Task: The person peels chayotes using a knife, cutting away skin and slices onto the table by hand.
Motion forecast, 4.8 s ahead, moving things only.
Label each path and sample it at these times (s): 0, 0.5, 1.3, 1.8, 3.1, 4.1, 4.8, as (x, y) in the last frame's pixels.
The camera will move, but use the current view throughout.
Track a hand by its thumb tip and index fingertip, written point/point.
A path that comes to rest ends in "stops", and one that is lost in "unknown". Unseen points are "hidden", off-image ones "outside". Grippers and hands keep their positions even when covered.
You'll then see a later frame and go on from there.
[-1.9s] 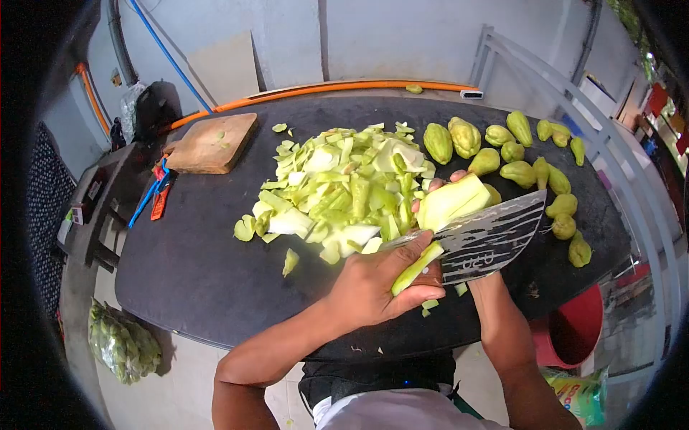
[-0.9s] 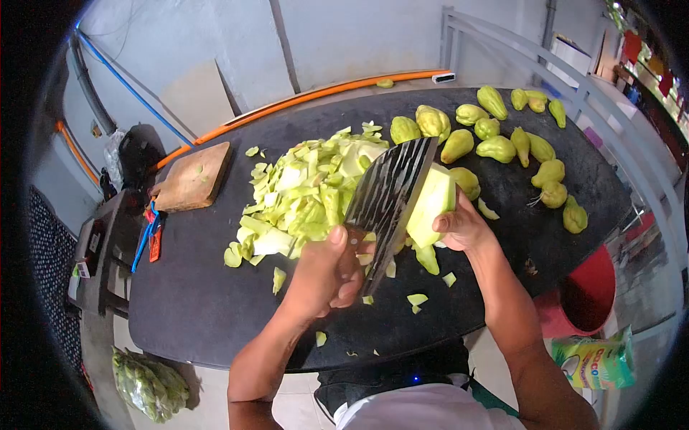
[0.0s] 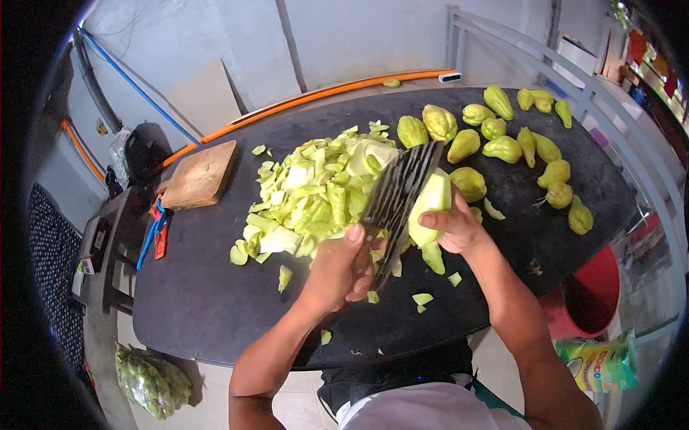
cleaver with patterned blade: (398, 204) (398, 205) (399, 202) (387, 202) (434, 232) (428, 232) (380, 197)
peeled chayote: (431, 207) (425, 212) (426, 203) (416, 209) (414, 197) (406, 200) (421, 206)
left hand: (349, 217)/(381, 247) (353, 217)/(388, 247) (361, 224)/(380, 243) (362, 227)/(362, 247) (415, 279)/(393, 222) (401, 279)/(375, 225) (369, 237)/(339, 211)
right hand: (419, 218)/(409, 177) (412, 223)/(402, 185) (437, 169)/(413, 171) (416, 187)/(406, 176) (436, 182)/(407, 181) (424, 177)/(393, 190) (436, 181)/(412, 181)

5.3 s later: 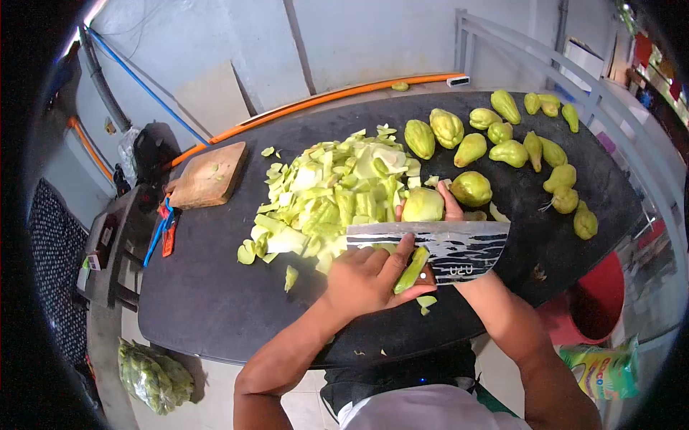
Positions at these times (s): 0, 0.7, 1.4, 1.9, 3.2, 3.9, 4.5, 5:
cleaver with patterned blade: (447, 249) (433, 239) (398, 204) (413, 221) (411, 217) (413, 214) (451, 250) (453, 255)
peeled chayote: (423, 207) (428, 198) (426, 223) (433, 204) (427, 196) (434, 203) (428, 207) (427, 210)
left hand: (424, 285)/(410, 232) (412, 281)/(391, 219) (383, 244)/(357, 212) (402, 264)/(374, 216) (398, 262)/(373, 214) (397, 259)/(368, 216) (429, 288)/(418, 232) (428, 292)/(422, 237)
right hand: (444, 183)/(412, 194) (448, 181)/(417, 187) (440, 181)/(410, 186) (447, 180)/(415, 184) (442, 183)/(425, 180) (453, 183)/(426, 180) (457, 194)/(416, 196) (456, 186)/(417, 190)

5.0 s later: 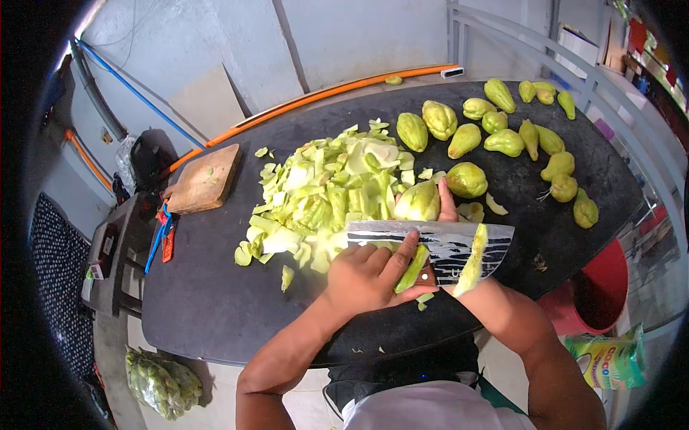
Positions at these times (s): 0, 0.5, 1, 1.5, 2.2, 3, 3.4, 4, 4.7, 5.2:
cleaver with patterned blade: (447, 249) (421, 233) (433, 246) (421, 234) (378, 198) (420, 232) (421, 235) (345, 181) (286, 185) (454, 312)
peeled chayote: (419, 204) (420, 197) (415, 202) (413, 194) (418, 203) (415, 194) (414, 198) (414, 206) (398, 149) (458, 344)
left hand: (423, 288)/(413, 232) (397, 277)/(379, 217) (409, 281)/(393, 224) (400, 273)/(379, 217) (368, 234)/(342, 207) (403, 278)/(383, 221) (401, 278)/(380, 222) (331, 209)/(312, 206) (272, 214)/(259, 224) (414, 328)/(406, 329)
right hand: (448, 178)/(408, 184) (443, 176)/(418, 183) (437, 181)/(410, 180) (429, 177)/(401, 173) (435, 169)/(405, 179) (431, 171)/(400, 182) (428, 180)/(401, 186) (420, 181)/(403, 179) (399, 166)/(377, 133) (453, 318)/(412, 314)

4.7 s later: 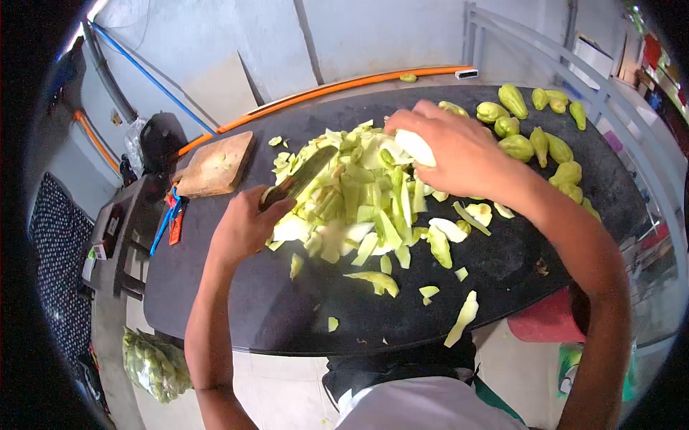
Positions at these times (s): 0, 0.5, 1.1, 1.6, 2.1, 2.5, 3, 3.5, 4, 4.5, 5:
cleaver with patterned blade: (304, 174) (459, 307) (403, 281) (345, 337) (337, 313) (349, 301) (370, 258) (358, 201) (357, 171) (389, 173) (419, 190)
peeled chayote: (417, 147) (467, 331) (566, 321) (529, 263) (567, 361) (574, 358) (580, 355) (523, 233) (487, 177) (433, 178) (440, 189)
pile of chayote peels: (347, 191) (347, 191) (347, 191) (347, 191) (347, 191) (347, 191) (347, 191) (349, 172) (350, 160) (339, 168) (339, 168)
left hand: (289, 202)/(274, 211) (420, 320)/(412, 321) (359, 322)/(357, 295) (312, 372)/(310, 344) (317, 350)/(315, 321) (330, 337)/(326, 307) (346, 287)/(344, 263) (342, 215)/(336, 199) (338, 189)/(324, 191) (381, 219)/(375, 220) (403, 243)/(396, 235)
right hand: (416, 164)/(398, 131) (463, 307)/(428, 301) (503, 315)/(483, 307) (522, 290)/(507, 276) (527, 354)/(510, 352) (532, 360)/(513, 358) (541, 354)/(518, 351) (519, 260)/(492, 226) (506, 143)/(477, 146) (452, 144)/(430, 150) (453, 154)/(442, 160)

